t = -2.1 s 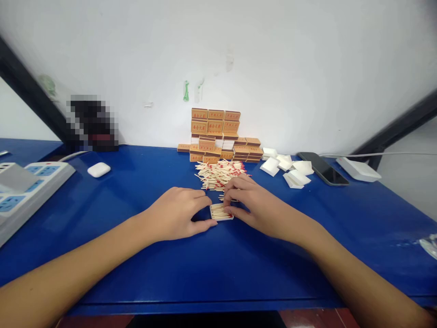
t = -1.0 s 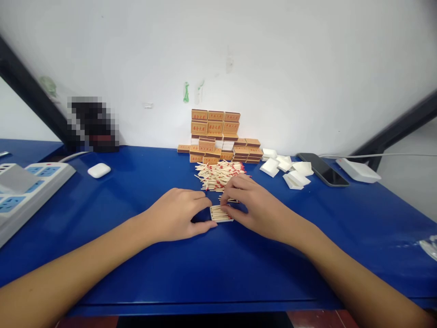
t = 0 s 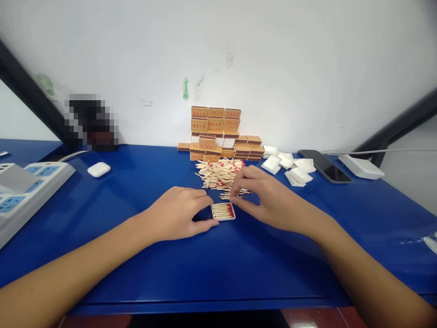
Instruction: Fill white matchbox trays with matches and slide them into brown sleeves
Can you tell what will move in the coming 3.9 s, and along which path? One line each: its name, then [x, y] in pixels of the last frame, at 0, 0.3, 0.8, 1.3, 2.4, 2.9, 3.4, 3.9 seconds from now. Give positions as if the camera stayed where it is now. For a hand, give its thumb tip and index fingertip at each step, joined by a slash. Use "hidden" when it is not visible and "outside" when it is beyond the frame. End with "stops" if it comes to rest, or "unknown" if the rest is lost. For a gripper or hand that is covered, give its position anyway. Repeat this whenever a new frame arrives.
right hand: [233, 198]/[234, 202] [234, 197]/[233, 201] [231, 196]/[230, 202] [232, 194]/[234, 202] [228, 210]/[228, 214] [238, 196]/[239, 200] [234, 198]/[239, 204] [229, 208]/[230, 211]

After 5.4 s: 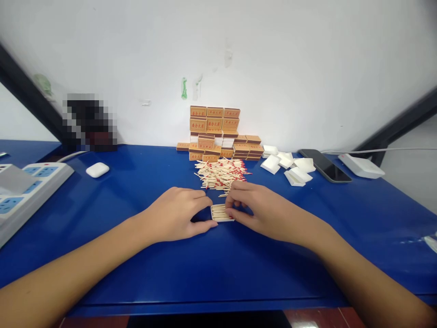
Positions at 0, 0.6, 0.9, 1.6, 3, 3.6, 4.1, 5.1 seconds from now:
white matchbox tray: [221, 213] [221, 213] [221, 213] [221, 213] [221, 213] [221, 213] [218, 204] [226, 211]
brown matchbox sleeve: hidden hidden hidden hidden [217, 178] [218, 186] [209, 178] [208, 181]
left hand: [215, 222]/[208, 212] [215, 222]/[209, 212] [216, 223]/[210, 211] [215, 223]/[207, 213] [208, 194]/[207, 173] [209, 198]/[211, 178] [202, 187]/[201, 173] [202, 191]/[201, 177]
right hand: [232, 210]/[231, 215] [239, 187]/[242, 192] [278, 164]/[284, 167] [264, 158]/[264, 155] [222, 180]/[233, 190] [226, 189]/[234, 198] [227, 216]/[228, 206] [237, 223]/[234, 205]

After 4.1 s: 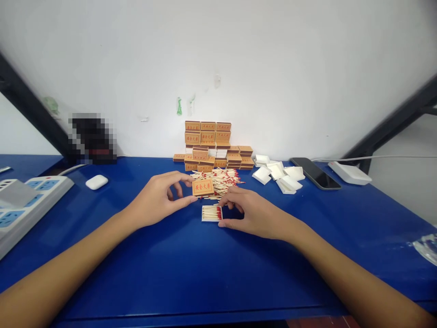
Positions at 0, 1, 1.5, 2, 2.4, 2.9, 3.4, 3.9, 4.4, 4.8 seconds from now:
white matchbox tray: [212, 213] [218, 220] [219, 221] [212, 206] [210, 197] [208, 194] [206, 193] [205, 194] [206, 192] [204, 191]
brown matchbox sleeve: [203, 188] [202, 190] [224, 206] [234, 201] [232, 194] [230, 193] [225, 192] [224, 196] [226, 190] [224, 190]
left hand: [196, 196]/[196, 183] [196, 201]/[195, 187] [212, 229]/[211, 195] [207, 215]/[204, 203] [206, 206]/[202, 194] [204, 204]/[202, 190] [203, 200]/[200, 186] stops
right hand: [221, 225]/[221, 215] [230, 231]/[228, 214] [232, 219]/[230, 203] [241, 211]/[240, 196] [238, 207]/[238, 190] [237, 205]/[236, 187] [231, 208]/[231, 188] [230, 211]/[223, 189] [231, 202]/[225, 184] [230, 204]/[223, 181]

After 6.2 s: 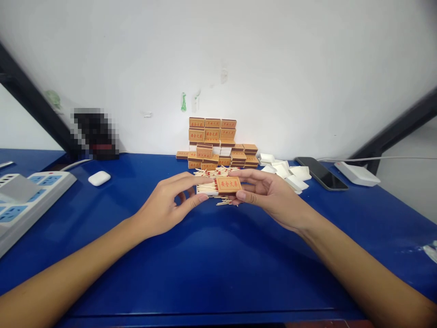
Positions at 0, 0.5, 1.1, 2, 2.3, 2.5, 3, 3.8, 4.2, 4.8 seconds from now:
white matchbox tray: [208, 189] [208, 188] [207, 189] [206, 186] [204, 192] [202, 197] [203, 198] stops
brown matchbox sleeve: [229, 185] [230, 184] [229, 186] [228, 184] [224, 189] [222, 194] stops
left hand: [205, 196]/[214, 180] [206, 196]/[215, 178] [206, 196]/[214, 182] [206, 194]/[211, 186] [200, 189]/[206, 186] [201, 196]/[202, 195] [199, 195]/[197, 197] [200, 196]/[204, 194] [201, 197]/[208, 195] [207, 194]/[208, 193]
right hand: [237, 194]/[229, 173] [238, 192]/[229, 173] [236, 195]/[228, 175] [235, 194]/[226, 174] [232, 202]/[224, 181] [231, 206]/[223, 185] stops

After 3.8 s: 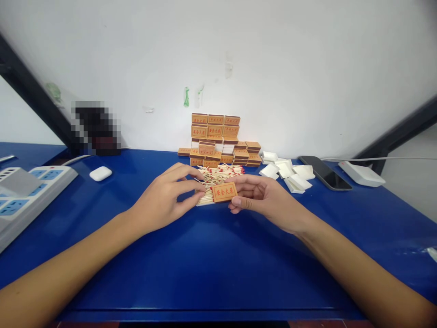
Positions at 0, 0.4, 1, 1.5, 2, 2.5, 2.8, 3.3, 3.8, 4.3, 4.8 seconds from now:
white matchbox tray: [206, 197] [206, 198] [204, 198] [204, 198] [201, 200] [201, 198] [200, 197] [215, 193] [221, 188] [219, 192] [169, 150]
brown matchbox sleeve: [225, 192] [224, 193] [224, 193] [224, 191] [222, 194] [221, 193] [220, 193] [217, 193] [222, 188] [219, 192] [169, 150]
left hand: [201, 193]/[206, 192] [203, 194]/[210, 193] [209, 191]/[210, 190] [211, 192]/[208, 191] [212, 192]/[210, 193] [209, 189]/[208, 194] [208, 185]/[209, 193] [215, 201]/[217, 184] [214, 197]/[209, 185] [216, 203]/[212, 175] [170, 155]/[165, 151]
right hand: [232, 202]/[226, 183] [233, 201]/[228, 184] [234, 201]/[227, 183] [234, 199]/[225, 180] [231, 205]/[221, 182] [229, 204]/[220, 180] [227, 204]/[219, 183] [223, 205]/[217, 180] [225, 202]/[223, 179] [222, 206]/[221, 185] [225, 195]/[222, 183]

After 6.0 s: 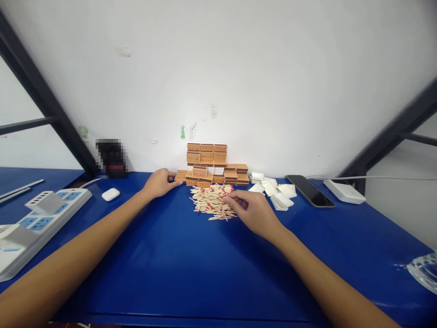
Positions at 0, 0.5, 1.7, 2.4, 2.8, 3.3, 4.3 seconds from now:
white matchbox tray: [257, 189] [254, 191] [214, 222] [211, 234] [205, 229] stops
left hand: [183, 181]/[180, 178] [176, 189]/[173, 198] [204, 244]/[206, 211] [199, 223]/[202, 217] [204, 242]/[200, 228] [198, 235]/[197, 224] [199, 237]/[197, 225]
right hand: [225, 198]/[226, 207] [255, 197]/[259, 198] [219, 217]/[231, 227] [216, 236]/[222, 244] [220, 228]/[216, 231] [220, 220]/[221, 222] [217, 222]/[217, 223]

